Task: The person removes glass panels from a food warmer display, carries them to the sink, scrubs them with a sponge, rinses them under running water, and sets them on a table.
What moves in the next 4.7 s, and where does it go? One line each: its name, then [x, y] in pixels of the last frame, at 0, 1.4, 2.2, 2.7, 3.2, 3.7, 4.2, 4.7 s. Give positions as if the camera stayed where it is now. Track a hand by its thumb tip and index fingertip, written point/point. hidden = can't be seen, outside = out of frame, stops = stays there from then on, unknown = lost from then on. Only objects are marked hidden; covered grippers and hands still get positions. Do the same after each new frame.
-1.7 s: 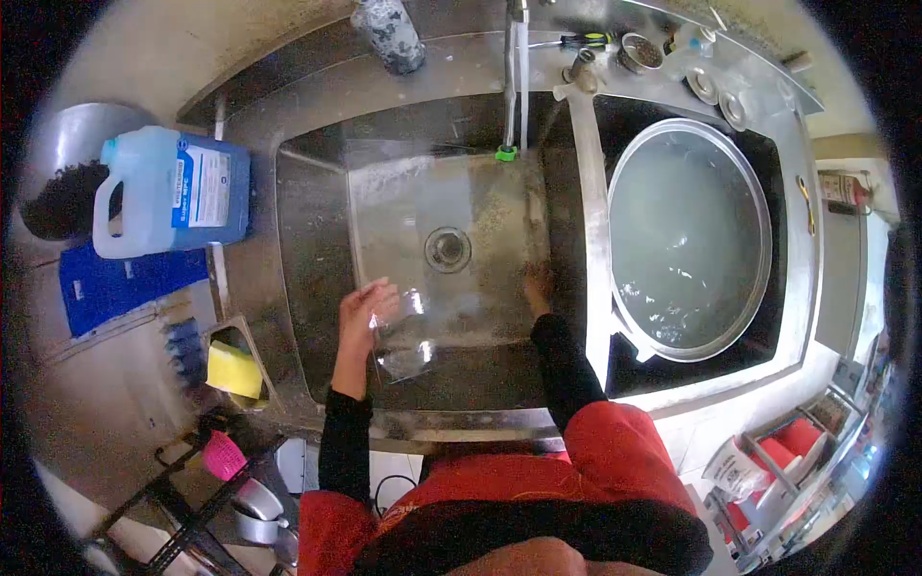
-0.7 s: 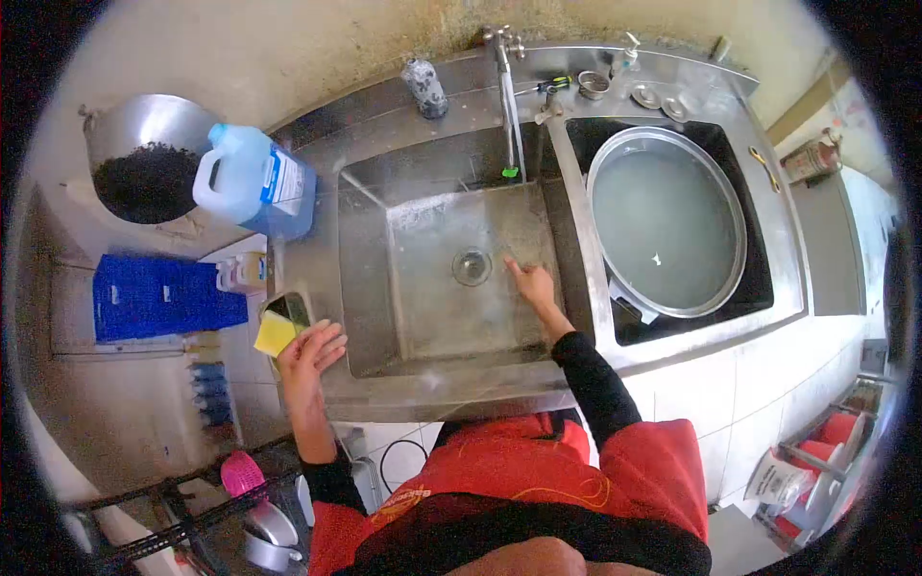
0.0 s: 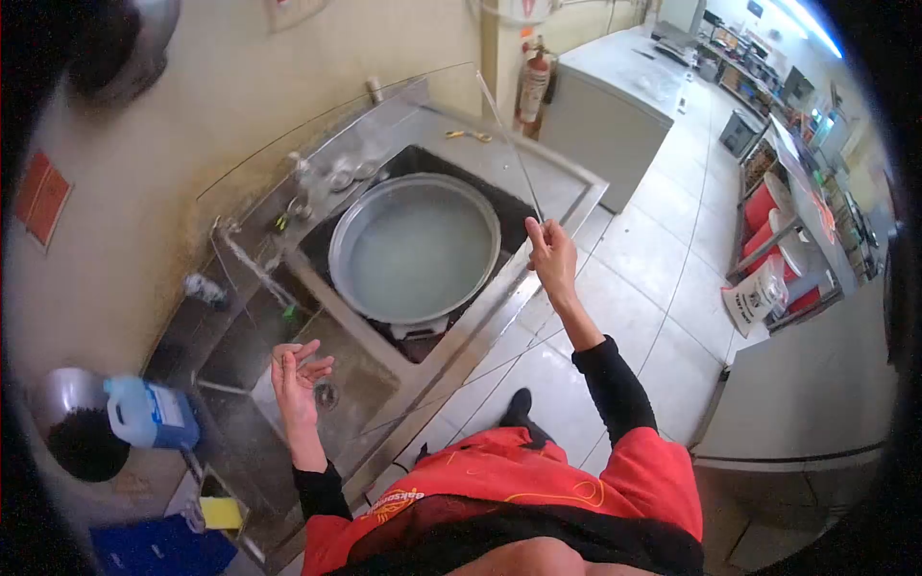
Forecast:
clear glass panel: [396, 259] [379, 223] [386, 234] [387, 134] [609, 97] [722, 135] [728, 109] [682, 85]
left hand: [286, 351]/[296, 346] [360, 264]/[357, 264] [341, 263]/[340, 264] [352, 238]/[353, 241] [548, 129]/[552, 133] [690, 127]/[690, 128] [707, 98]/[705, 98] [677, 77]/[672, 75]
right hand: [530, 220]/[538, 247] [424, 198]/[423, 212] [434, 203]/[438, 214] [433, 75]/[451, 77] [655, 56]/[664, 66] [763, 127]/[769, 138] [760, 113]/[767, 124] [694, 80]/[699, 87]

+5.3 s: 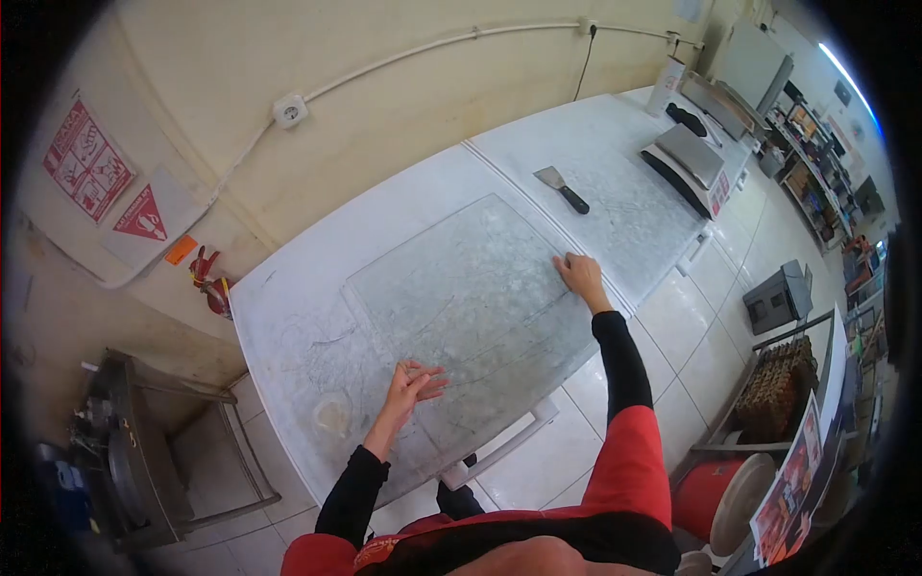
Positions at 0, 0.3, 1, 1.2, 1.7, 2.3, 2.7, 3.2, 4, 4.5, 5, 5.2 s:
clear glass panel: [483, 320] [485, 311] [489, 314] [477, 323] [465, 348] hidden hidden hidden hidden hidden hidden hidden
clear glass panel: hidden hidden hidden hidden hidden hidden hidden hidden hidden [104, 511] [106, 494] [113, 493]
yellow and green sponge: [95, 526] [95, 526] [95, 526] [95, 526] [95, 526] [95, 526] [95, 526] [95, 526] [92, 506] [90, 493] [130, 480] [137, 518]
left hand: [426, 374]/[420, 367] [433, 368]/[427, 363] [427, 364]/[424, 381] [410, 390]/[405, 392] outside outside outside outside [100, 536]/[101, 536] unknown
right hand: [555, 259]/[569, 268] [563, 259]/[574, 255] [497, 418]/[489, 427] [495, 420]/[490, 432] [486, 456]/[498, 446] [128, 518]/[132, 521] [138, 575]/[138, 575] unknown

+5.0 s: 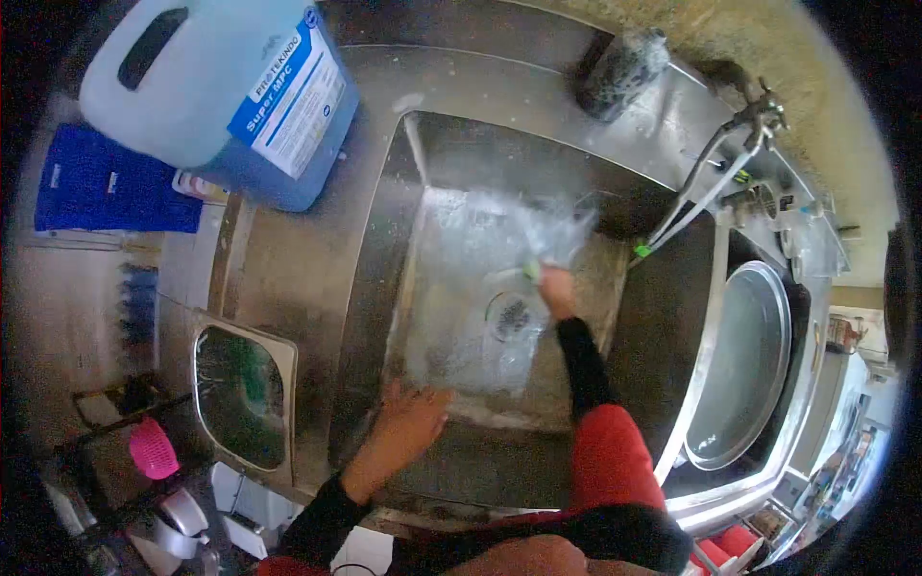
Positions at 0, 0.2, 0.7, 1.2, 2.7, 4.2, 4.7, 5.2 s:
clear glass panel: [497, 302] [503, 298] [499, 304] [505, 301] [512, 321] [517, 313] stops
yellow and green sponge: [534, 271] [494, 384] hidden hidden [548, 405] [552, 249] [550, 254] [558, 248]
left hand: [440, 418]/[446, 394] [432, 388]/[434, 367] [410, 320]/[407, 301] [418, 330]/[416, 321] [431, 334]/[428, 325] [465, 242]/[455, 219] [436, 242]/[417, 234] [441, 243]/[425, 255]
right hand: [534, 279]/[535, 267] [497, 376]/[495, 363] [433, 377]/[425, 364] [430, 350]/[421, 333] [520, 389]/[517, 367] [545, 249]/[541, 229] [547, 250]/[541, 236] [545, 252]/[547, 236]

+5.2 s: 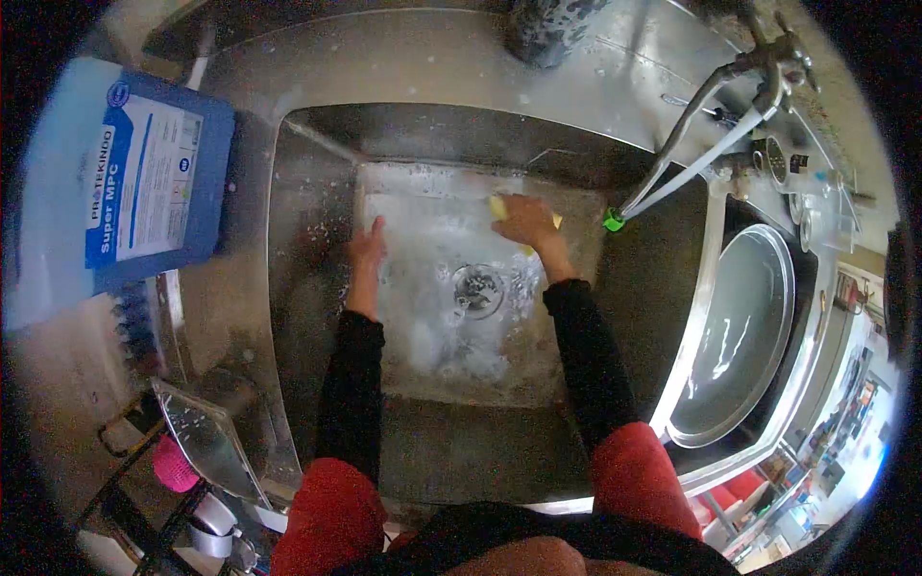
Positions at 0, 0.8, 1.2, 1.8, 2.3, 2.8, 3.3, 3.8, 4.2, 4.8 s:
clear glass panel: [475, 292] [517, 383] [483, 437] [464, 375] [454, 350] [434, 341] [421, 354] [451, 352] [466, 350] [461, 348]
yellow and green sponge: [519, 213] [584, 353] [530, 444] [507, 351] [507, 380] [404, 392] [468, 300] [527, 332] [585, 378] [423, 334]
left hand: [384, 225]/[374, 237] [307, 267]/[307, 237] [410, 432]/[424, 386] [419, 427]/[432, 403] [419, 430]/[444, 411] [421, 424]/[445, 406] [422, 431]/[452, 410] [386, 425]/[445, 406] [398, 415]/[441, 399] [410, 447]/[433, 426]
right hand: [501, 222]/[503, 201] [603, 392]/[598, 378] [527, 488]/[518, 477] [485, 375]/[494, 339] [486, 409]/[485, 381] [416, 416]/[390, 395] [450, 319]/[452, 294] [506, 367]/[513, 349] [568, 404]/[578, 390] [410, 370]/[402, 353]

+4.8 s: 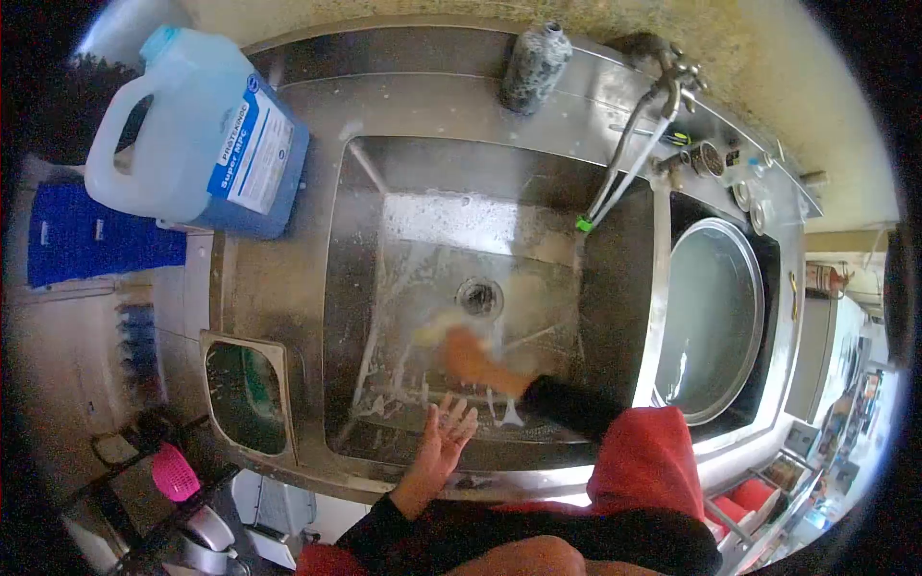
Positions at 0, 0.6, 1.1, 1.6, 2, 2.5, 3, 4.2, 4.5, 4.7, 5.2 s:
clear glass panel: [473, 324] [454, 328] [471, 321] [502, 327] [503, 326] [491, 323] [498, 338] [505, 338] [506, 339] [507, 339] [501, 345]
yellow and green sponge: [436, 333] [514, 355] [256, 390] stops
left hand: [431, 409]/[449, 397] [427, 411]/[447, 398] [437, 387]/[455, 379] [447, 387]/[455, 376] [455, 384]/[458, 374] [452, 381]/[463, 366] [470, 390]/[475, 375] [447, 376]/[465, 376] [452, 381]/[466, 383] [451, 382]/[466, 386] [455, 406]/[464, 393]
right hand: [429, 353]/[422, 338] [508, 372]/[509, 360] [306, 482]/[289, 458] [685, 364]/[681, 350] [692, 326]/[690, 315] [546, 410]/[520, 392] [675, 340]/[671, 332] [644, 389]/[618, 382] [696, 339]/[687, 330] [688, 360]/[672, 357] [690, 331]/[690, 319]

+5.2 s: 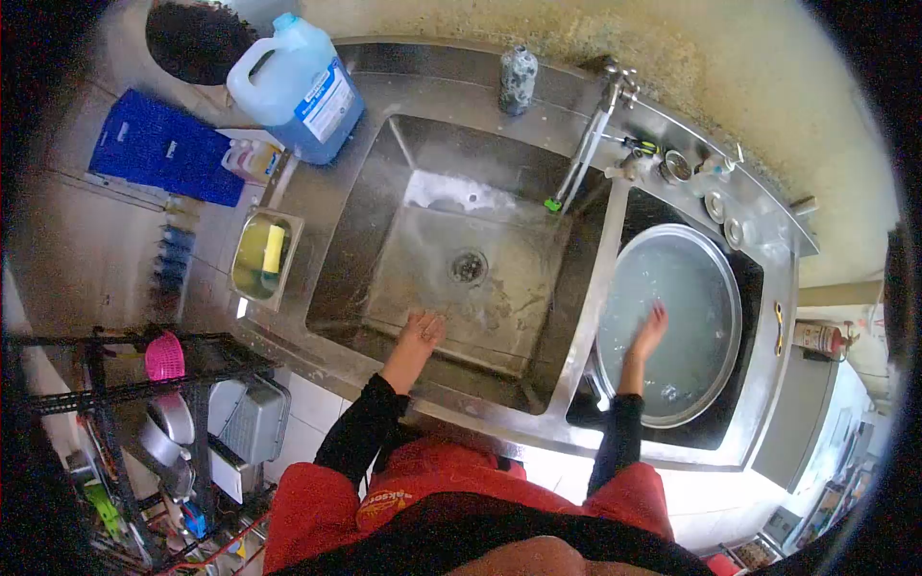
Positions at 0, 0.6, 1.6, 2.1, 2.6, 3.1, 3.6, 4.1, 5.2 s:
clear glass panel: [461, 276] [453, 277] [468, 271] [468, 245] [475, 248] [474, 253] [489, 250] [484, 249] [496, 254]
left hand: [411, 312]/[425, 312] [419, 314]/[433, 312] [403, 288]/[397, 282] [390, 282]/[382, 286] [408, 286]/[409, 291] [414, 288]/[416, 293] [424, 285]/[423, 288] [423, 284]/[422, 286] [434, 281]/[436, 276]
right hand: [644, 318]/[647, 309] [443, 313]/[429, 309] [513, 253]/[487, 247] [633, 246]/[643, 234] [632, 289]/[608, 276] [652, 342]/[654, 339] [648, 295]/[643, 279] [585, 311]/[545, 303] [601, 295]/[588, 275]

